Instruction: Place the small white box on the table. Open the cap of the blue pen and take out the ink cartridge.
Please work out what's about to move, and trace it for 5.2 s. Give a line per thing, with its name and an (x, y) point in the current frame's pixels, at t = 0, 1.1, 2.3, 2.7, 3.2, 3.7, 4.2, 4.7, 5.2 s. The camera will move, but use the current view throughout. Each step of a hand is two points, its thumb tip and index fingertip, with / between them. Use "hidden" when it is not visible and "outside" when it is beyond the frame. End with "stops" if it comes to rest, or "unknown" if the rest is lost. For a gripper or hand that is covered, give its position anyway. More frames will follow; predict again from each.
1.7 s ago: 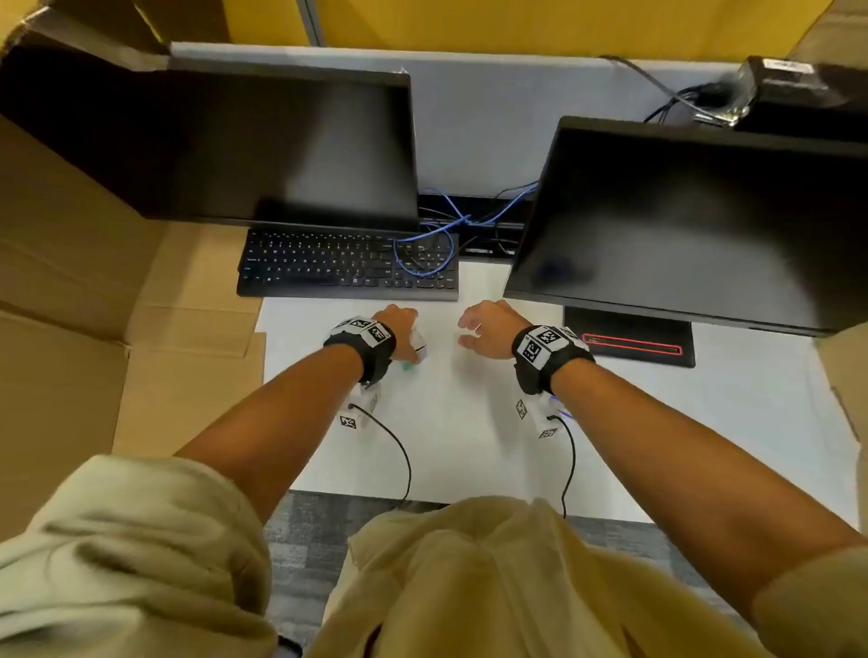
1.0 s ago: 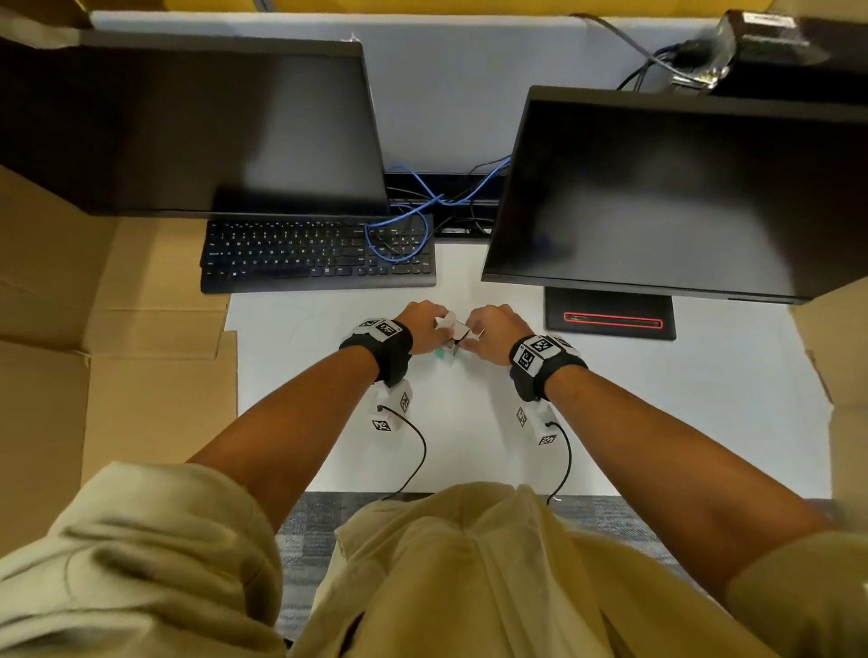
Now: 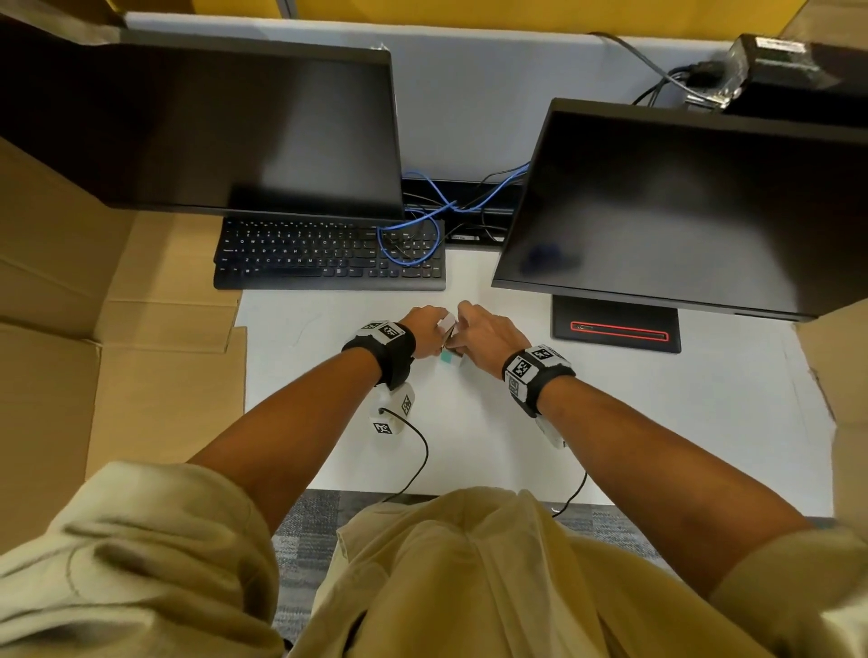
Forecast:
blue stapler: hidden (523, 381) (540, 386) (541, 379) (523, 379) (536, 383) (555, 386) (565, 391) (563, 390)
left hand: (439, 342)/(448, 331) (445, 329)/(444, 318) (465, 346)/(467, 328) (506, 370)/(514, 351) (514, 392)/(520, 377) (510, 383)/(505, 384) stops
right hand: (468, 343)/(458, 337) (466, 318)/(467, 317) (531, 344)/(531, 345) (535, 389)/(548, 370) (518, 385)/(522, 371) (541, 394)/(549, 371) (586, 392)/(594, 377) (613, 404)/(620, 402) (577, 389)/(583, 383)

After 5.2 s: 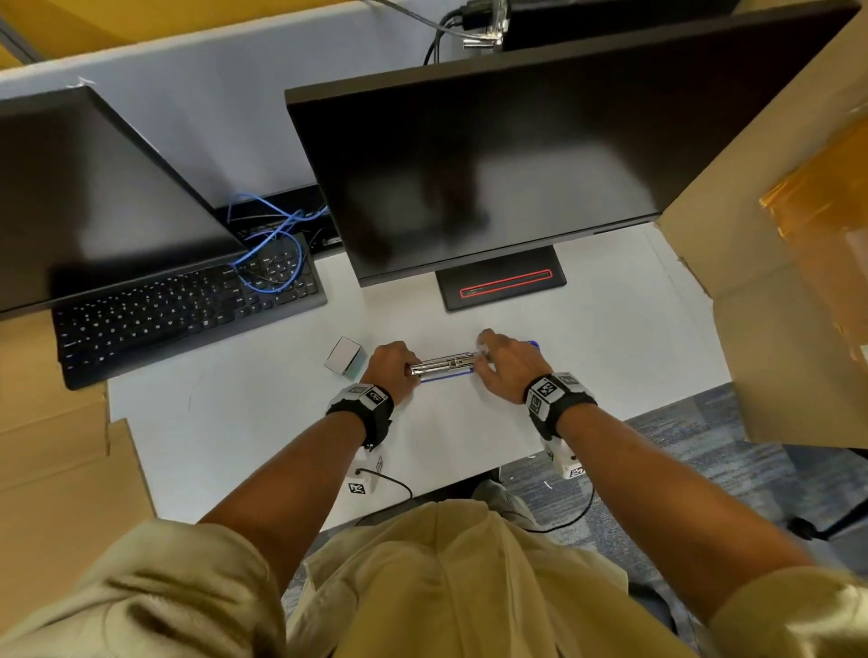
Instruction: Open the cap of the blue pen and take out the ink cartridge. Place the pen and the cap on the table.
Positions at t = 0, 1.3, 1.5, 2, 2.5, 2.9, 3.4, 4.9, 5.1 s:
blue stapler: (464, 364) (463, 362) (462, 362) (460, 362) (460, 363) (460, 361) (460, 361) (429, 363) (422, 354)
right hand: (478, 356)/(484, 347) (450, 369)/(444, 366) (449, 371)/(444, 369) (446, 371)/(445, 353) (456, 376)/(459, 360) (449, 380)/(446, 363) (522, 358)/(506, 348) (425, 397)/(418, 370) (425, 392)/(422, 378)

